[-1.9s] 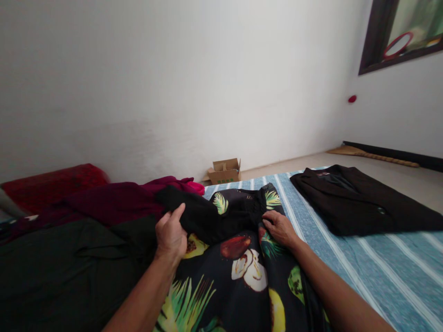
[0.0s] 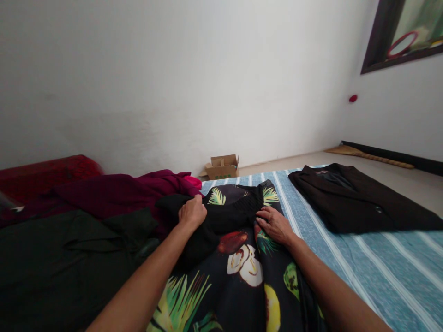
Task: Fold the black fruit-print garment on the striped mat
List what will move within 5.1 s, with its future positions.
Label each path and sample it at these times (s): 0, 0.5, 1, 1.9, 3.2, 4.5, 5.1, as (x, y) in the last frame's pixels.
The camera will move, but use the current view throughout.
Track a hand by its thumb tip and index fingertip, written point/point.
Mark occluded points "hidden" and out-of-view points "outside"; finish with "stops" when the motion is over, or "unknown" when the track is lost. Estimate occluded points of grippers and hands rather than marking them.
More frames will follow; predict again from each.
left hand: (206, 206)/(206, 206) (244, 235)/(242, 226) (234, 225)/(238, 221) (245, 225)/(245, 221) (250, 206)/(253, 208) (218, 247)/(211, 233) (197, 233)/(197, 236)

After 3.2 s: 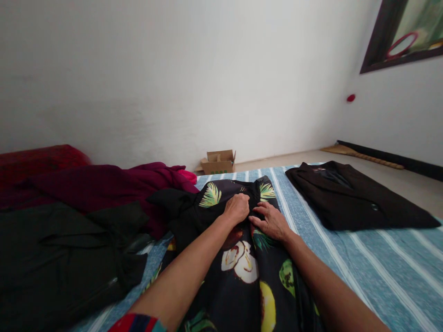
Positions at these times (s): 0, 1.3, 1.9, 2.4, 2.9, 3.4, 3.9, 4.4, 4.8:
left hand: (246, 202)/(249, 205) (212, 244)/(205, 229) (189, 230)/(190, 232) (226, 235)/(234, 232) unknown
right hand: (251, 218)/(252, 212) (250, 218)/(251, 213) (251, 219)/(251, 213) (252, 219)/(251, 213) (254, 217)/(250, 213) (258, 206)/(253, 213) (256, 214)/(252, 213) (259, 215)/(254, 216) (261, 216)/(255, 217)

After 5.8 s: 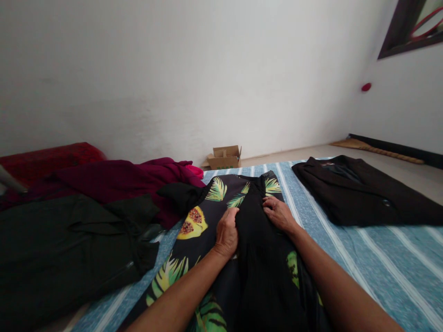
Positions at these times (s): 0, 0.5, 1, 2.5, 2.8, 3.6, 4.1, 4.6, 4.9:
black fruit-print jacket: (233, 244) (234, 244) (233, 244) (234, 244) (234, 245) (235, 253) stops
left hand: (236, 218)/(242, 213) (237, 217)/(243, 215) (233, 210)/(238, 211) (244, 249)/(251, 232) (264, 262)/(265, 244) outside outside outside outside

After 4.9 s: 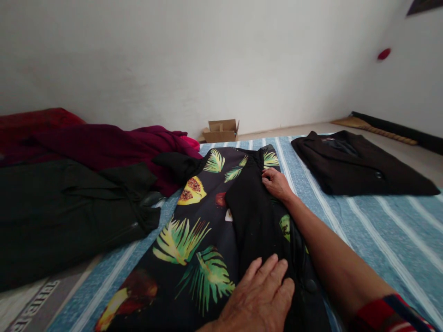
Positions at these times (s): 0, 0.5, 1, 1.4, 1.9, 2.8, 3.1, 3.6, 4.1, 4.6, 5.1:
black fruit-print jacket: (229, 218) (227, 223) (226, 228) (228, 228) (225, 233) (224, 240) (226, 236) (225, 239) (227, 233) stops
left hand: (288, 308)/(294, 284) outside/(301, 288) outside/(292, 285) (309, 329)/(293, 278) (309, 331)/(293, 288) (262, 265)/(272, 257) (250, 255)/(263, 244) (248, 254)/(258, 238) (249, 255)/(255, 234) (238, 243)/(245, 230) (239, 247)/(250, 232)
right hand: (264, 180)/(260, 181) (276, 187)/(270, 187) (282, 243)/(277, 246) (284, 244)/(285, 255) (340, 211)/(334, 217) (274, 250)/(261, 238) (270, 250)/(261, 240) (265, 261)/(261, 264) (267, 256)/(258, 247) stops

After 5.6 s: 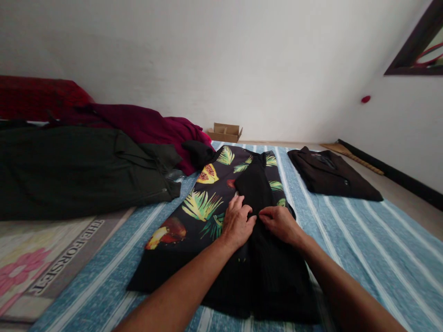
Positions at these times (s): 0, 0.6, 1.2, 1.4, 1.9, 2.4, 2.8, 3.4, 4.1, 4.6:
right hand: (262, 216)/(256, 221) (260, 212)/(258, 215) (269, 203)/(266, 208) (269, 202)/(267, 208) (264, 202)/(265, 206) (268, 197)/(268, 201) (338, 193)/(337, 198) (351, 204)/(353, 204) (281, 228)/(285, 232) (285, 228)/(284, 234)

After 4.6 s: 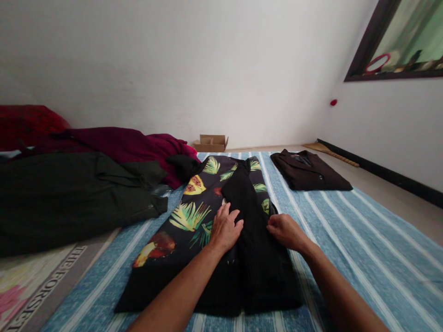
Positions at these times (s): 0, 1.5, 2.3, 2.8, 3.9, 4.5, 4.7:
left hand: (240, 221)/(239, 212) (245, 201)/(243, 193) (259, 183)/(250, 177) (259, 183)/(251, 178) (249, 255)/(263, 245) (240, 236)/(245, 231) (245, 248)/(251, 230)
right hand: (271, 227)/(271, 233) (246, 233)/(245, 222) (246, 244)/(246, 223) (240, 266)/(239, 227) (254, 229)/(243, 226) (258, 229)/(247, 224) (256, 239)/(246, 224)

